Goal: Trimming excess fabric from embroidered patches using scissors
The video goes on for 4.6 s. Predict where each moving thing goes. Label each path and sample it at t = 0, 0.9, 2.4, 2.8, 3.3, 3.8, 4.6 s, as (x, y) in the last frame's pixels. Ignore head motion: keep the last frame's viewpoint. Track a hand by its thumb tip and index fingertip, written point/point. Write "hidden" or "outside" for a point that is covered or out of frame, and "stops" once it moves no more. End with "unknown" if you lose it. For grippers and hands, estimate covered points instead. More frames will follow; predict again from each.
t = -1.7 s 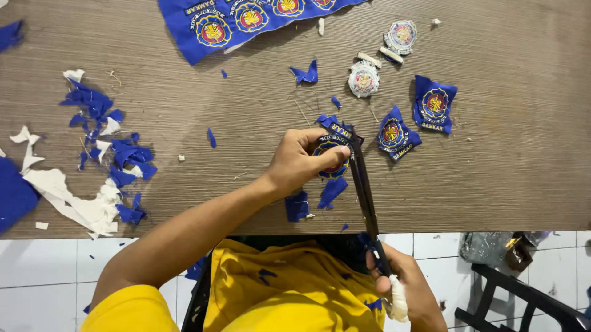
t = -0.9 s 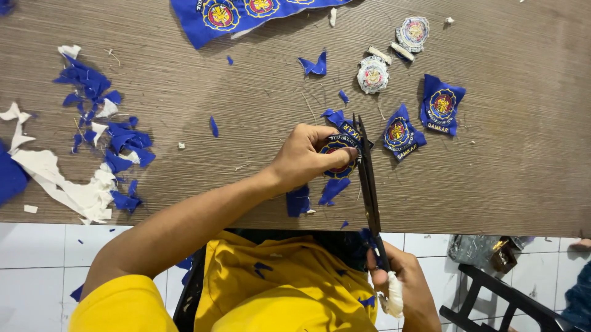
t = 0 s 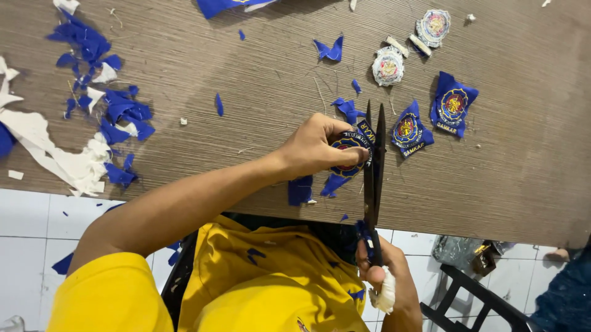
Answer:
large black scissors: (371, 212) (371, 209) (385, 202) stops
trimmed round embroidered patch: (352, 150) (350, 150) (376, 135) (374, 130) (378, 127) (378, 105) (415, 71)
left hand: (365, 154)/(340, 158) (358, 155)/(339, 157) (321, 80)/(377, 122) (369, 114)/(372, 106) (376, 119)/(382, 107) (370, 98)/(367, 85) (408, 65)/(417, 40)
right hand: (382, 274)/(364, 261) (378, 268)/(366, 261) (387, 255)/(357, 241) (379, 242)/(360, 241) (371, 244)/(360, 248) (375, 238)/(363, 248) (371, 242)/(358, 255)

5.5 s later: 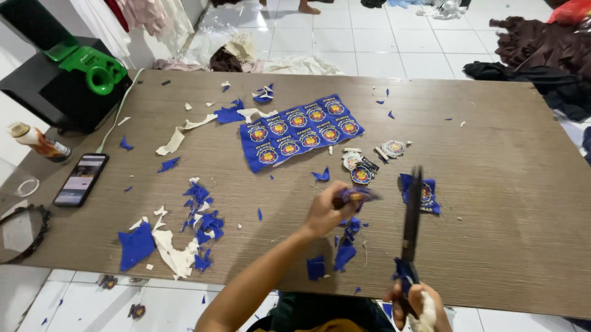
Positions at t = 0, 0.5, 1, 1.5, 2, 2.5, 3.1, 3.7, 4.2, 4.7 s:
large black scissors: (408, 251) (360, 240) (378, 212) (391, 224) (386, 226) (436, 138) (491, 150) (450, 149) (477, 152) (496, 165)
embroidered patch on blue fabric square: (356, 196) (330, 197) (326, 188) (350, 151) (341, 150) (354, 193) (382, 170) (386, 166) (391, 168) (381, 149)
left hand: (359, 204)/(354, 196) (330, 198)/(331, 210) (327, 191)/(322, 178) (352, 139)/(333, 151) (346, 142)/(342, 144) (350, 194)/(359, 183) (345, 142)/(339, 162) (375, 171)/(370, 173) (382, 168)/(384, 163) (357, 161)/(358, 159)
right hand: (412, 287)/(396, 289) (374, 271)/(364, 288) (393, 248)/(370, 258) (417, 272)/(377, 270) (399, 273)/(375, 269) (380, 195)/(398, 194) (407, 175)/(426, 183) (387, 185)/(402, 192) (399, 177)/(418, 185) (431, 192)/(431, 196)

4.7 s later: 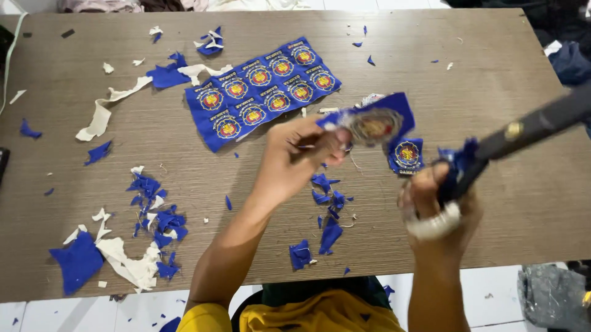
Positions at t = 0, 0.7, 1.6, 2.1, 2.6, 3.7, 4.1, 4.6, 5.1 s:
large black scissors: (513, 133) (381, 217) (386, 214) (384, 212) (383, 211) (381, 210) (379, 209) (384, 219) (391, 214)
embroidered patch on blue fabric square: (374, 124) (352, 118) (351, 109) (346, 116) (353, 119) (352, 121) (354, 117) (356, 116) (345, 117)
left hand: (343, 144)/(344, 140) (330, 137)/(336, 110) (348, 147)/(331, 81) (349, 149)/(296, 62) (351, 153)/(306, 72) (350, 155)/(311, 69) (351, 153)/(313, 68) (349, 145)/(330, 85) (344, 142)/(340, 145)
right hand: (430, 168)/(429, 171) (404, 286)/(392, 269) (405, 285)/(400, 270) (407, 286)/(399, 272) (406, 284)/(401, 273) (389, 277)/(395, 271) (385, 269)/(377, 264) (406, 285)/(392, 287) (382, 277)/(394, 274)

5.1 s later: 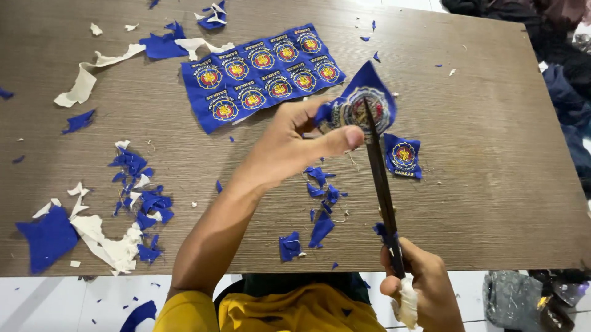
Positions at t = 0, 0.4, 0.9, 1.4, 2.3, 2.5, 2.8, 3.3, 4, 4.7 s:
embroidered patch on blue fabric square: (363, 108) (359, 111) (367, 114) (403, 119) (394, 115) (392, 115) (392, 114) (394, 110) (386, 103) (376, 118)
left hand: (359, 134)/(353, 136) (354, 133)/(356, 111) (359, 157)/(349, 98) (363, 146)/(360, 115) (373, 141)/(323, 125) (373, 139)/(320, 123) (370, 139)/(318, 122) (372, 138)/(327, 121) (377, 139)/(375, 136) (384, 146)/(382, 138)
right hand: (373, 274)/(385, 272) (406, 289)/(373, 271) (374, 268)/(386, 275) (418, 301)/(377, 272) (413, 291)/(371, 262) (409, 290)/(383, 273) (403, 292)/(382, 272) (401, 280)/(382, 269) (401, 283)/(376, 267) (409, 285)/(378, 273)

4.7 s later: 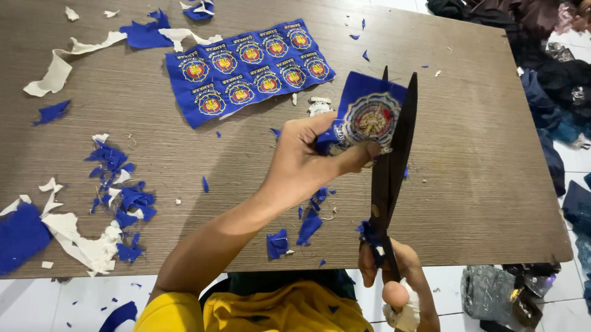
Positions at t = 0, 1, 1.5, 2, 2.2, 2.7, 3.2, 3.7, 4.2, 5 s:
embroidered patch on blue fabric square: (369, 118) (369, 131) (368, 132) (368, 147) (374, 151) (374, 149) (367, 146) (366, 148) (370, 157) (374, 163)
left hand: (376, 146)/(374, 138) (379, 156)/(373, 163) (375, 157)/(372, 164) (382, 157)/(368, 163) (389, 158)/(384, 164) (387, 160)/(384, 159) (383, 151)/(382, 152) (381, 153)/(381, 150) (385, 158)/(385, 159) (392, 161)/(387, 163)
right hand: (400, 286)/(368, 273) (396, 283)/(379, 270) (390, 278)/(381, 266) (400, 282)/(378, 271) (397, 283)/(377, 267) (392, 279)/(379, 268) (390, 279)/(383, 272) (392, 283)/(376, 273) (398, 279)/(374, 266) (392, 273)/(372, 262)

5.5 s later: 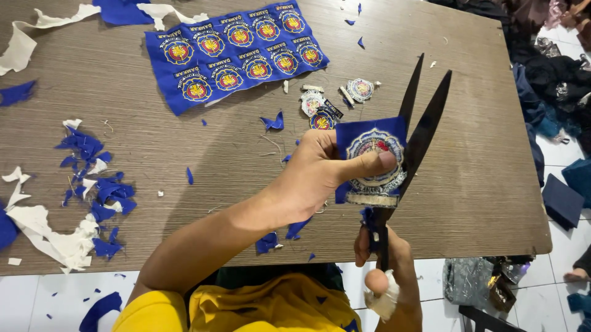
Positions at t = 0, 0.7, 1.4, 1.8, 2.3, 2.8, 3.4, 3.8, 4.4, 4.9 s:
large black scissors: (388, 201) (388, 200) (390, 199) (390, 196) (386, 214) (390, 224) (394, 221) (393, 219) (391, 216) (393, 210)
embroidered patch on blue fabric square: (372, 160) (371, 163) (374, 168) (362, 147) (351, 114) (366, 138) (367, 147) (365, 146) (365, 145) (372, 146)
left hand: (390, 160)/(383, 163) (390, 161)/(379, 166) (388, 166)/(385, 168) (377, 151)/(373, 147) (368, 132)/(363, 111) (371, 161)/(366, 162) (372, 165)/(376, 164) (371, 165)/(374, 167) (374, 165)/(376, 164) (383, 166)/(385, 167)
right hand: (380, 270)/(362, 254) (387, 267)/(365, 254) (384, 276)/(365, 257) (368, 251)/(364, 249) (403, 285)/(367, 272) (425, 306)/(369, 269) (425, 301)/(366, 258) (424, 301)/(370, 266) (418, 295)/(376, 273) (411, 288)/(376, 271)

